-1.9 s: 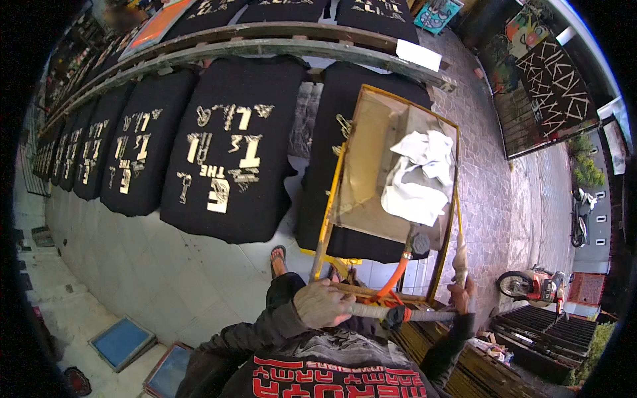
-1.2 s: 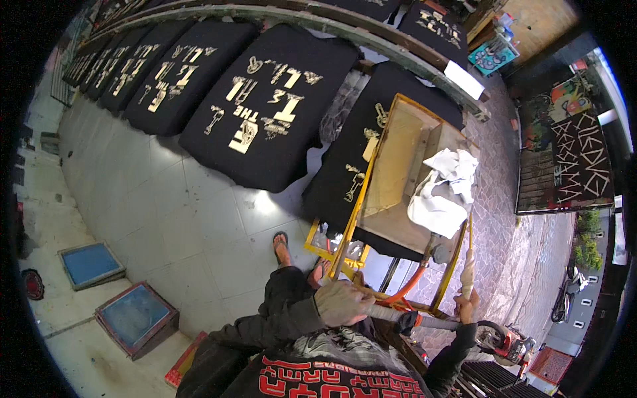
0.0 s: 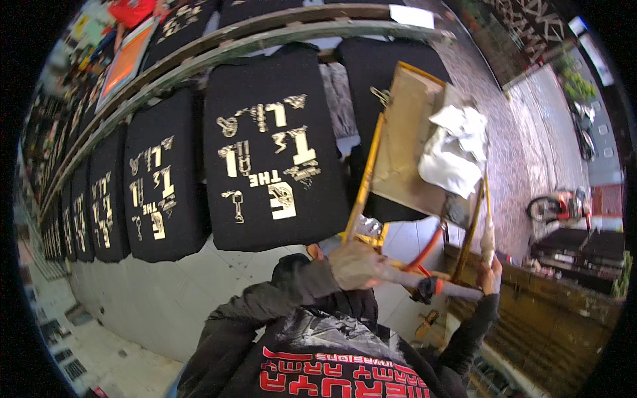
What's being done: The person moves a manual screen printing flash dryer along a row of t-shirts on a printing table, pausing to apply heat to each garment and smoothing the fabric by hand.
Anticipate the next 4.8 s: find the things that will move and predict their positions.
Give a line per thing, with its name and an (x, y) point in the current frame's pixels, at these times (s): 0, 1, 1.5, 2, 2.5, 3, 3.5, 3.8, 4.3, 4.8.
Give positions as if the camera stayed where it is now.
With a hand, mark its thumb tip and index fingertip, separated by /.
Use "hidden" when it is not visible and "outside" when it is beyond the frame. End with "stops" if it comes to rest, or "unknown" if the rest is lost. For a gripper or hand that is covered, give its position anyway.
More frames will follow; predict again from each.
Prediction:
yellow-framed metal flash dryer: (428, 174) (420, 176) (415, 148) (425, 122) (423, 120) (426, 118) (423, 107) (418, 102) stops
left hand: (377, 281)/(386, 267) (331, 269)/(323, 259) (319, 226)/(309, 217) (330, 189)/(327, 166) (337, 182)/(336, 161) (341, 176)/(335, 155) (330, 154)/(325, 132) (326, 140)/(323, 121) (325, 135)/(322, 115) (330, 135)/(327, 114)
right hand: (482, 262)/(484, 252) (455, 268)/(459, 256) (448, 248)/(451, 239) (454, 224)/(455, 218) (457, 220)/(459, 215) (457, 215)/(459, 212) (448, 209)/(452, 206) (445, 204)/(448, 202) stops

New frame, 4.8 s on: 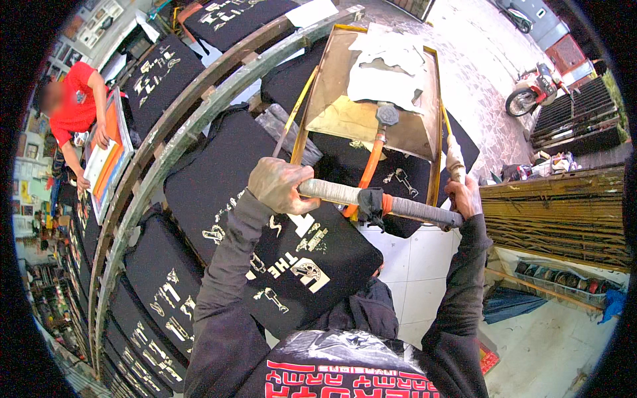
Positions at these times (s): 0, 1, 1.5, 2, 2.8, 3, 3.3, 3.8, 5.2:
yellow-framed metal flash dryer: (376, 105) (384, 121) (398, 139) (413, 165) (432, 188) (434, 188) (433, 180) (434, 185) (433, 178)
left hand: (317, 200)/(301, 182) (326, 203)/(313, 193) (351, 225)/(340, 210) (383, 271)/(371, 262) (378, 293)/(372, 280) (382, 305)/(380, 286) (356, 136)/(354, 126) (382, 112)/(382, 93) (408, 290)/(396, 275)
right hand: (449, 185)/(451, 183) (451, 180)/(450, 179) (462, 197)/(462, 198) (483, 222)/(479, 217) (483, 273)/(482, 264) (484, 279)/(483, 269) (483, 287)/(484, 279) (483, 299)/(489, 287) (481, 277)/(484, 267)

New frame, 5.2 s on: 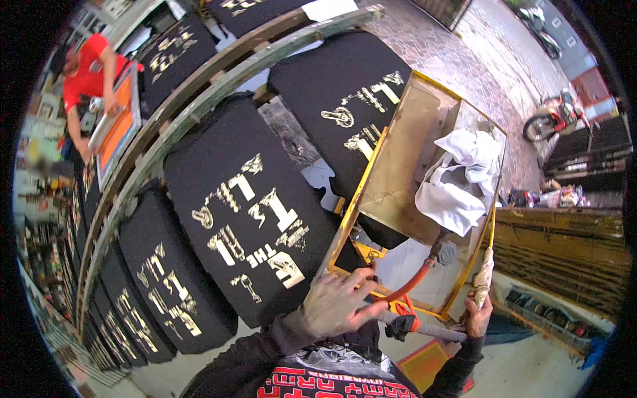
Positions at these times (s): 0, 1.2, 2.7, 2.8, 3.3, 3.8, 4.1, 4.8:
yellow-framed metal flash dryer: (433, 191) (413, 207) (415, 207) (415, 208) (417, 208) (422, 204) (417, 206) (404, 206)
left hand: (383, 305)/(373, 286) (420, 332)/(404, 335) (485, 315)/(467, 312) (484, 316)/(467, 316) (477, 317)/(462, 317) (479, 318)/(464, 315) (470, 321)/(458, 320) (454, 331)/(442, 330)
right hand: (468, 303)/(473, 293) (497, 255)/(497, 253) (507, 196)/(504, 190) (507, 197)/(503, 190) (506, 201)/(503, 194) (507, 200)/(504, 194) (508, 203)/(504, 195) (506, 214)/(502, 207)

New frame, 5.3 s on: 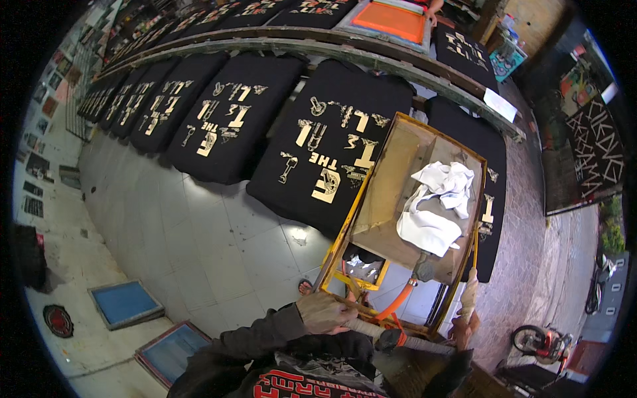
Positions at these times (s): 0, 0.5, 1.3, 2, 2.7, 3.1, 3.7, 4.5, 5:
yellow-framed metal flash dryer: (416, 221) (395, 226) (340, 211) (353, 180) (349, 175) (351, 174) (347, 175) (345, 181) (337, 181)
left hand: (347, 327)/(349, 311) (302, 319)/(307, 304) (278, 333)/(265, 324) (293, 321)/(292, 295) (293, 321)/(288, 309) (300, 316)/(298, 301) (279, 323)/(270, 309) (276, 321)/(260, 311) (265, 322)/(253, 313)
right hand: (459, 319)/(460, 314) (424, 340)/(429, 336) (406, 308)/(412, 300) (426, 260)/(430, 252) (438, 241)/(439, 234) (436, 243)/(436, 233) (446, 237)/(441, 234) (427, 214)/(438, 188) (458, 267)/(456, 246)

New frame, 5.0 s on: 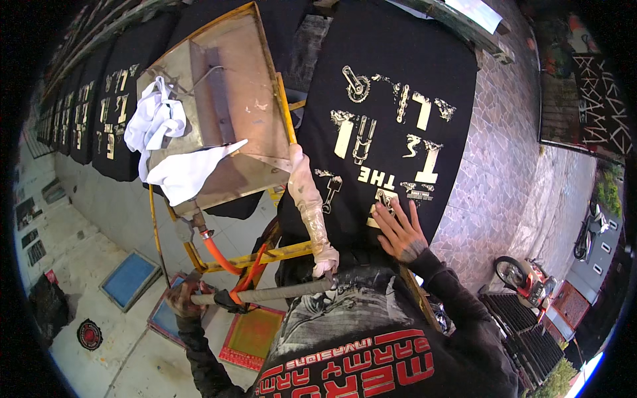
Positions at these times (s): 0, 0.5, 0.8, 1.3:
right hand: (380, 237)/(374, 214) (390, 246)/(379, 227) (397, 227)/(393, 203) (389, 236)/(382, 215)

